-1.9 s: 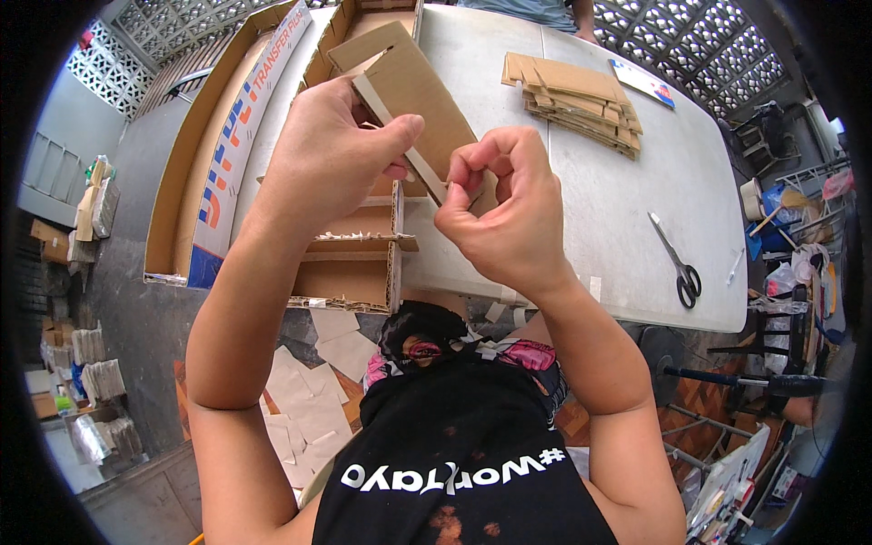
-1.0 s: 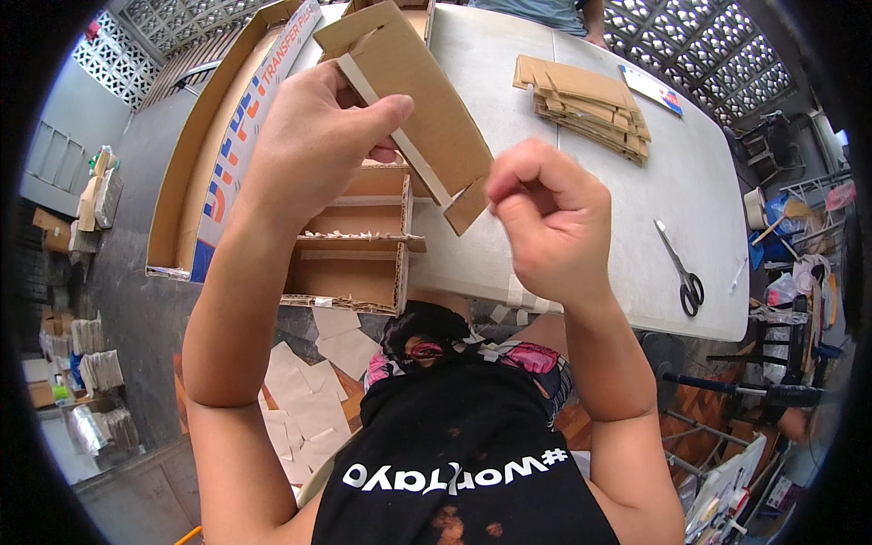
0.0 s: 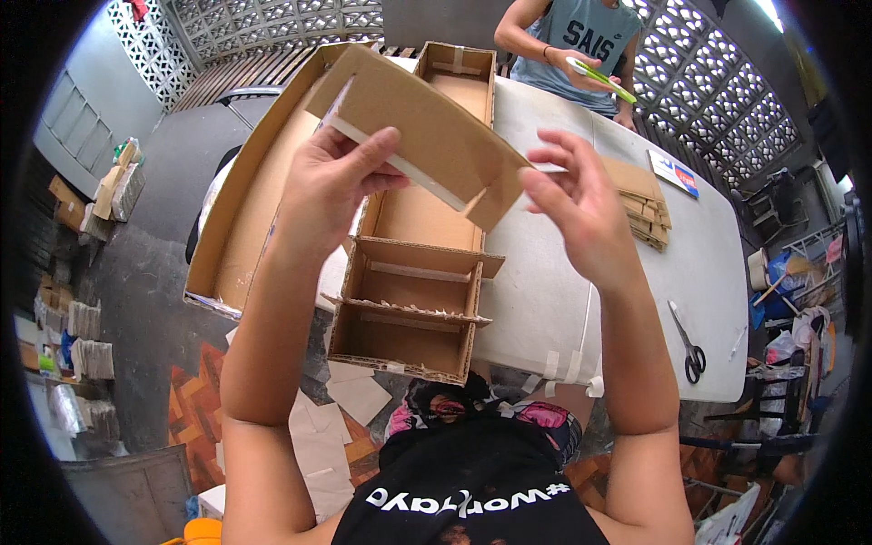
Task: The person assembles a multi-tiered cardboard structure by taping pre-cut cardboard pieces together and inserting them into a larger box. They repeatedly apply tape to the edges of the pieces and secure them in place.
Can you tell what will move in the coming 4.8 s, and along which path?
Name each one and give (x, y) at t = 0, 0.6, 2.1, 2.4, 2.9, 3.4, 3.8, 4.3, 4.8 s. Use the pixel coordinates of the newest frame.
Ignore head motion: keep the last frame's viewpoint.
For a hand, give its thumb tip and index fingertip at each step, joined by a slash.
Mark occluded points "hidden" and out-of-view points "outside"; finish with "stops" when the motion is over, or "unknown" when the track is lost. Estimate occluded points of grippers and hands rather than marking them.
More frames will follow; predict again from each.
slotted cardboard divider: (420, 134) (440, 167) (425, 204) (435, 202) (444, 213) (445, 207) (440, 210) (421, 214) (455, 223)
left hand: (387, 133)/(394, 126) (364, 158)/(367, 147) (347, 199)/(360, 186) (379, 177)/(394, 160) (395, 199)/(417, 198) (407, 190)/(415, 194) (402, 194)/(420, 198) (418, 191)/(429, 195) (449, 219)/(443, 215)
right hand: (534, 176)/(533, 164) (497, 170)/(491, 152) (498, 215)/(504, 213) (495, 134)/(500, 122) (466, 152)/(488, 137) (451, 152)/(467, 139) (466, 202)/(475, 200) (458, 224)/(462, 237) (406, 249)/(446, 268)

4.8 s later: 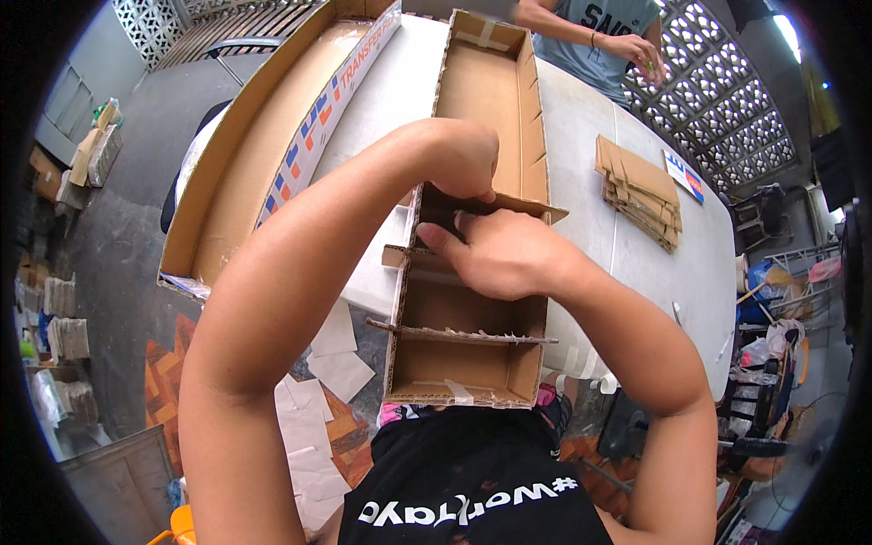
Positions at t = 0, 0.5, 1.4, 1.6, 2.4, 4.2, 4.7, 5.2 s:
slotted cardboard divider: (488, 204) (476, 209) (475, 207) (472, 207) (434, 197) (498, 205) stops
black-handled scissors: (690, 345) (690, 345) (690, 345) (690, 345) (690, 345) (670, 348) (696, 356) (695, 362)
left hand: (480, 199)/(470, 193) (465, 200)/(454, 196) (461, 201)/(448, 197) (459, 202)/(448, 198) (444, 172)/(446, 170) (690, 323)/(692, 319) (574, 495)/(594, 492) (517, 372)/(505, 363)
right hand: (436, 231)/(471, 253) (369, 256)/(428, 242) (417, 271)/(473, 243) (423, 284)/(467, 247) (604, 261)/(585, 230) (676, 360)/(678, 354) (713, 365)/(717, 360) (664, 375)/(666, 373)

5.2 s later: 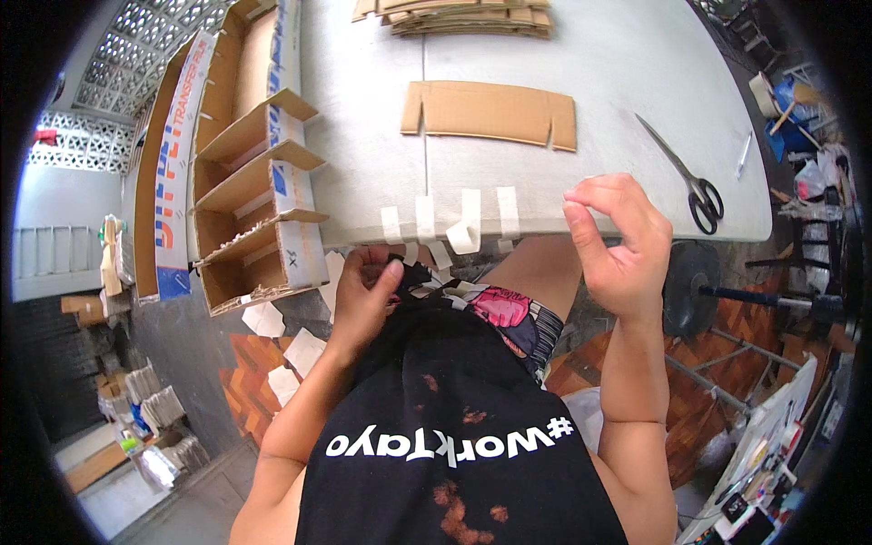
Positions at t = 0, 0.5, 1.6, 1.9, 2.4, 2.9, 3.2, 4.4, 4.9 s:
strip of masking tape: (391, 229) (406, 319) (501, 140) (484, 165) (486, 140) (482, 142) (481, 133) (484, 136) (488, 142)
left hand: (395, 263)/(392, 257) (392, 349)/(387, 339) (467, 129)/(460, 134) (433, 164)/(434, 167) (421, 135)/(419, 137) (415, 152)/(399, 121) (416, 142)/(396, 112) (418, 140)/(408, 116) (418, 138)/(411, 116)
right hand: (576, 203)/(577, 198) (386, 353)/(371, 262) (536, 139)/(535, 141) (543, 164)/(533, 158) (549, 148)/(554, 137) (546, 159)/(554, 145) (549, 152)/(557, 143) (548, 146)/(556, 146) (552, 156)/(569, 152)

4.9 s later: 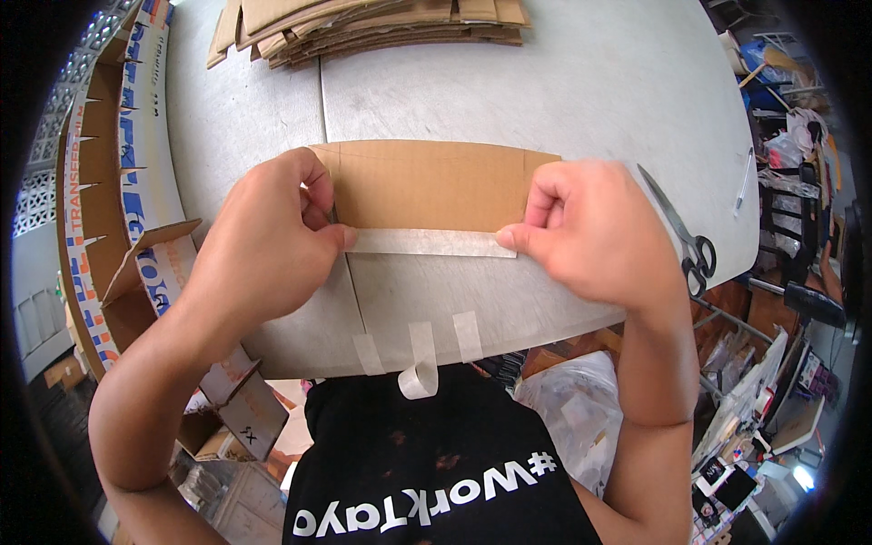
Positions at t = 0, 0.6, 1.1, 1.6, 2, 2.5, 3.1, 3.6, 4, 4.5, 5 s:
slotted cardboard divider: (436, 188) (430, 161) (404, 137) (438, 98) (367, 66) (257, 143) (86, 207) (101, 176) (113, 169) (128, 175) (127, 180)
strip of masking tape: (432, 244) (436, 216) (418, 198) (409, 152) (297, 159) (203, 243) (105, 266) (113, 199) (123, 194) (136, 196) (139, 198)
left hand: (335, 236)/(316, 213) (365, 189)/(316, 173) (377, 177)/(344, 100) (245, 90)/(245, 79) (213, 141)/(306, 100) (65, 174)/(146, 136) (45, 271)/(47, 228) (83, 214)/(87, 198) (92, 210)/(96, 197) (104, 219)/(105, 207) (106, 225)/(105, 213)
right hand: (521, 235)/(544, 230) (472, 191)/(508, 147) (407, 188)/(453, 106) (465, 121)/(481, 100) (389, 112)/(416, 69) (266, 361)/(335, 50) (133, 268)/(64, 179) (95, 161)/(94, 130) (119, 136)/(120, 115) (154, 125)/(152, 112) (152, 130)/(150, 124)

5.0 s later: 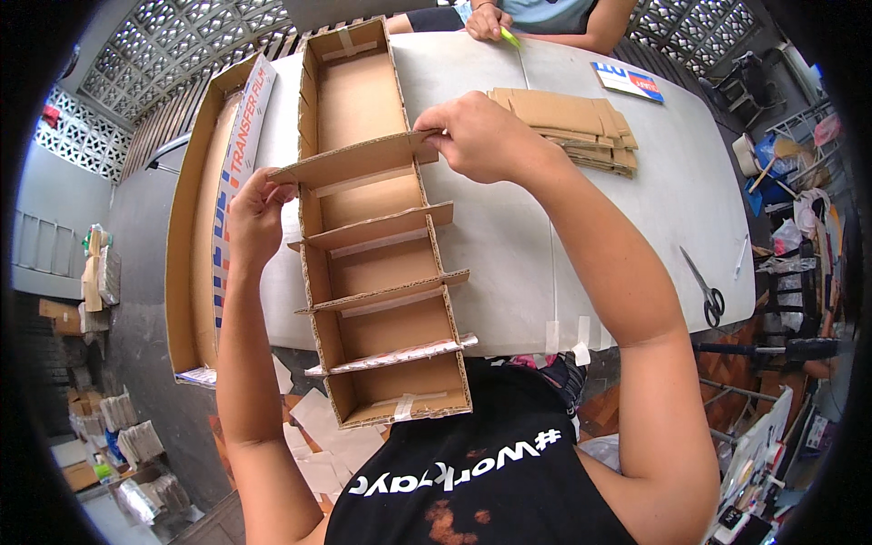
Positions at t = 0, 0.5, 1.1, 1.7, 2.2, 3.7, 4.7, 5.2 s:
slotted cardboard divider: (354, 161) (362, 166) (368, 167) (371, 173) (372, 175) (367, 173) (345, 221) (358, 216)
left hand: (285, 186)/(292, 175) (295, 190)/(302, 177) (333, 164)/(337, 151) (324, 169)/(340, 163) (324, 168)/(338, 160) (355, 201)/(344, 209) (391, 253)/(385, 247) (387, 239)/(368, 247)
right hand: (434, 140)/(422, 134) (449, 142)/(445, 143) (407, 151)/(404, 146) (410, 148)/(403, 146) (411, 146)/(404, 146) (393, 157)/(390, 156) (395, 198)/(388, 197) (396, 179)/(398, 170)

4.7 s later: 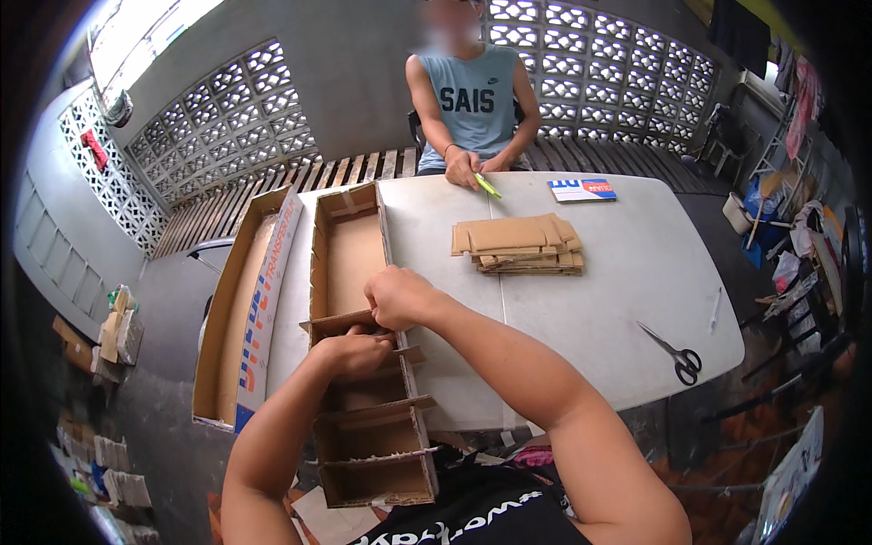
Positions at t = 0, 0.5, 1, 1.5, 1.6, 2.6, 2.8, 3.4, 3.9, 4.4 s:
slotted cardboard divider: (347, 324) (356, 320) (360, 321) (369, 326) stops
slotted cardboard divider: hidden hidden hidden hidden hidden (595, 296) (595, 296) (587, 336) (580, 344) (580, 344)
stack of cardboard pieces: (519, 244) (519, 244) (528, 243) (603, 249) (615, 254) (622, 259) stops
black-handled scissors: (674, 354) (674, 354) (674, 354) (674, 354) (674, 354) (674, 354) (678, 347) (691, 341) stops
strip of masking tape: (562, 408) (562, 408) (562, 408) (562, 408) (562, 408) (562, 408) (562, 408) (549, 402) (585, 433) (581, 430)
left hand: (384, 354)/(381, 352) (377, 339)/(365, 347) (379, 349)/(389, 344) (384, 362)/(392, 350) (390, 346)/(388, 345) (355, 351)/(354, 345) (413, 307)/(414, 303) (536, 359)/(559, 345) (509, 353)/(526, 345) (374, 261)/(402, 243)
right hand: (385, 310)/(380, 309) (384, 295)/(387, 289) (471, 259)/(474, 225) (559, 260)/(561, 225) (571, 263)/(574, 227) (628, 322)/(642, 304) (664, 351)/(665, 338) (542, 429)/(539, 426) (599, 460)/(599, 459) (587, 455)/(589, 455)

